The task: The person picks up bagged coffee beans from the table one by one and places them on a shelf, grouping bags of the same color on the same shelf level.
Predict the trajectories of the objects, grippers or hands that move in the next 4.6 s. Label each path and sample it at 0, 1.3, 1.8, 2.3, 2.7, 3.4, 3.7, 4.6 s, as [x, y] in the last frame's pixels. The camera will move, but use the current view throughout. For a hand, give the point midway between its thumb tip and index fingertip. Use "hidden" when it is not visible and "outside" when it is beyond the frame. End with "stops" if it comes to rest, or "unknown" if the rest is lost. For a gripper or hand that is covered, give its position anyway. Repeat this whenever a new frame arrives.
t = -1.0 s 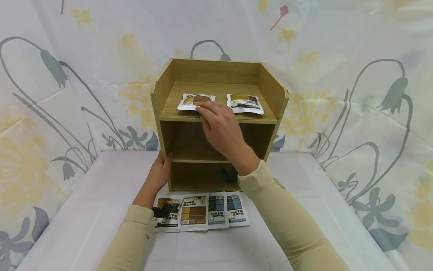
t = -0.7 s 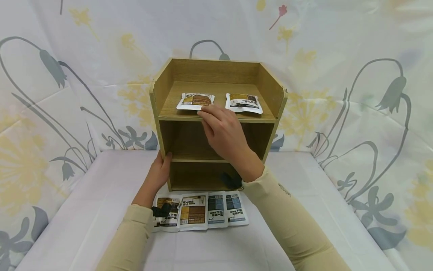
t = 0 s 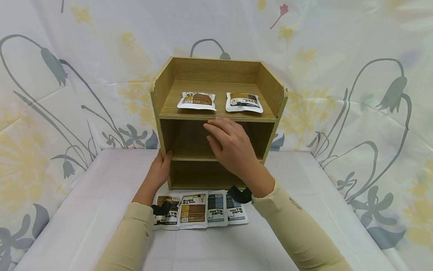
right hand: [208, 131] [216, 163] [217, 171] [217, 181] [217, 188] [219, 199] [220, 202] [228, 214]

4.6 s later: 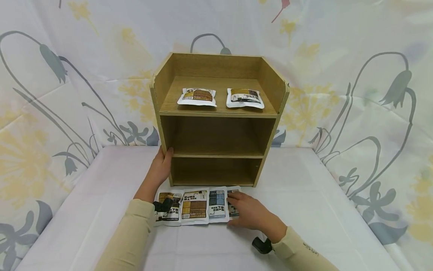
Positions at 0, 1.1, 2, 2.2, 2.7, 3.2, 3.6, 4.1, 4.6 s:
blue and white coffee bag: [234, 204] [236, 204] [240, 208] [240, 208] [243, 207] [247, 208] [246, 198] [247, 185] [249, 167]
right hand: [230, 210] [236, 212] [249, 215] [250, 213] [253, 207] [254, 200] [254, 191] [257, 178] [259, 162]

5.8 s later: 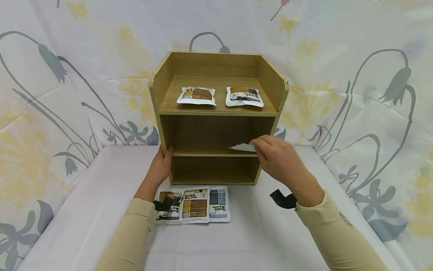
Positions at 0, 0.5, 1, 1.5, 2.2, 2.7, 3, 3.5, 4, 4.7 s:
blue and white coffee bag: [244, 148] [241, 150] [240, 149] [241, 147] [240, 142] stops
right hand: [255, 145] [249, 151] [244, 155] [242, 156] [240, 153] [239, 150] [239, 149] [239, 151] [237, 158] [232, 171]

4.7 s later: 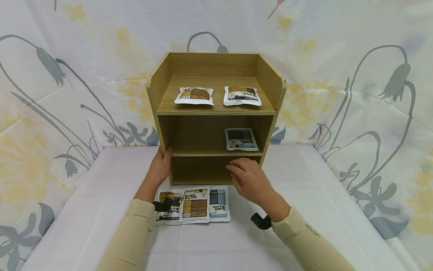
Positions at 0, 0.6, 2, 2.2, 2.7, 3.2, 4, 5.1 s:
right hand: [231, 170] [227, 181] [218, 201] [217, 203] [214, 208] [214, 211] [224, 212] [233, 200]

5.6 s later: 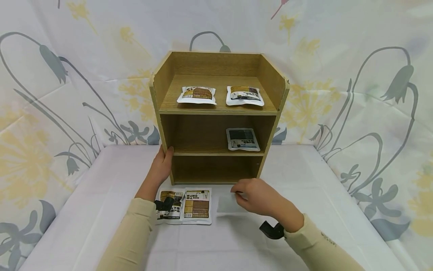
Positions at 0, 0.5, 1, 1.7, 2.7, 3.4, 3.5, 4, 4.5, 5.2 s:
blue and white coffee bag: [228, 201] [227, 192] [223, 181] [217, 165] [209, 139] [200, 140] [199, 142] [193, 148] [196, 146] [197, 140]
right hand: [235, 195] [234, 184] [233, 173] [229, 155] [221, 130] [210, 133] [208, 135] [199, 152] [196, 156] [197, 152]

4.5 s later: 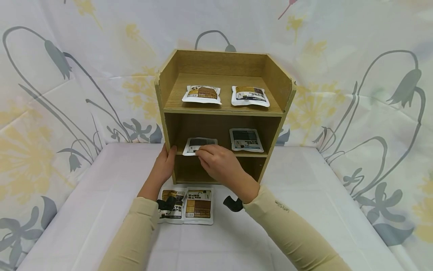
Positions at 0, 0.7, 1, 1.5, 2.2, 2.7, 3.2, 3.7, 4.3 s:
blue and white coffee bag: [200, 146] [200, 140] [200, 138] stops
right hand: [200, 156] [200, 152] [200, 149] [200, 146] [201, 151] [201, 160] [200, 171] [198, 182] [198, 193]

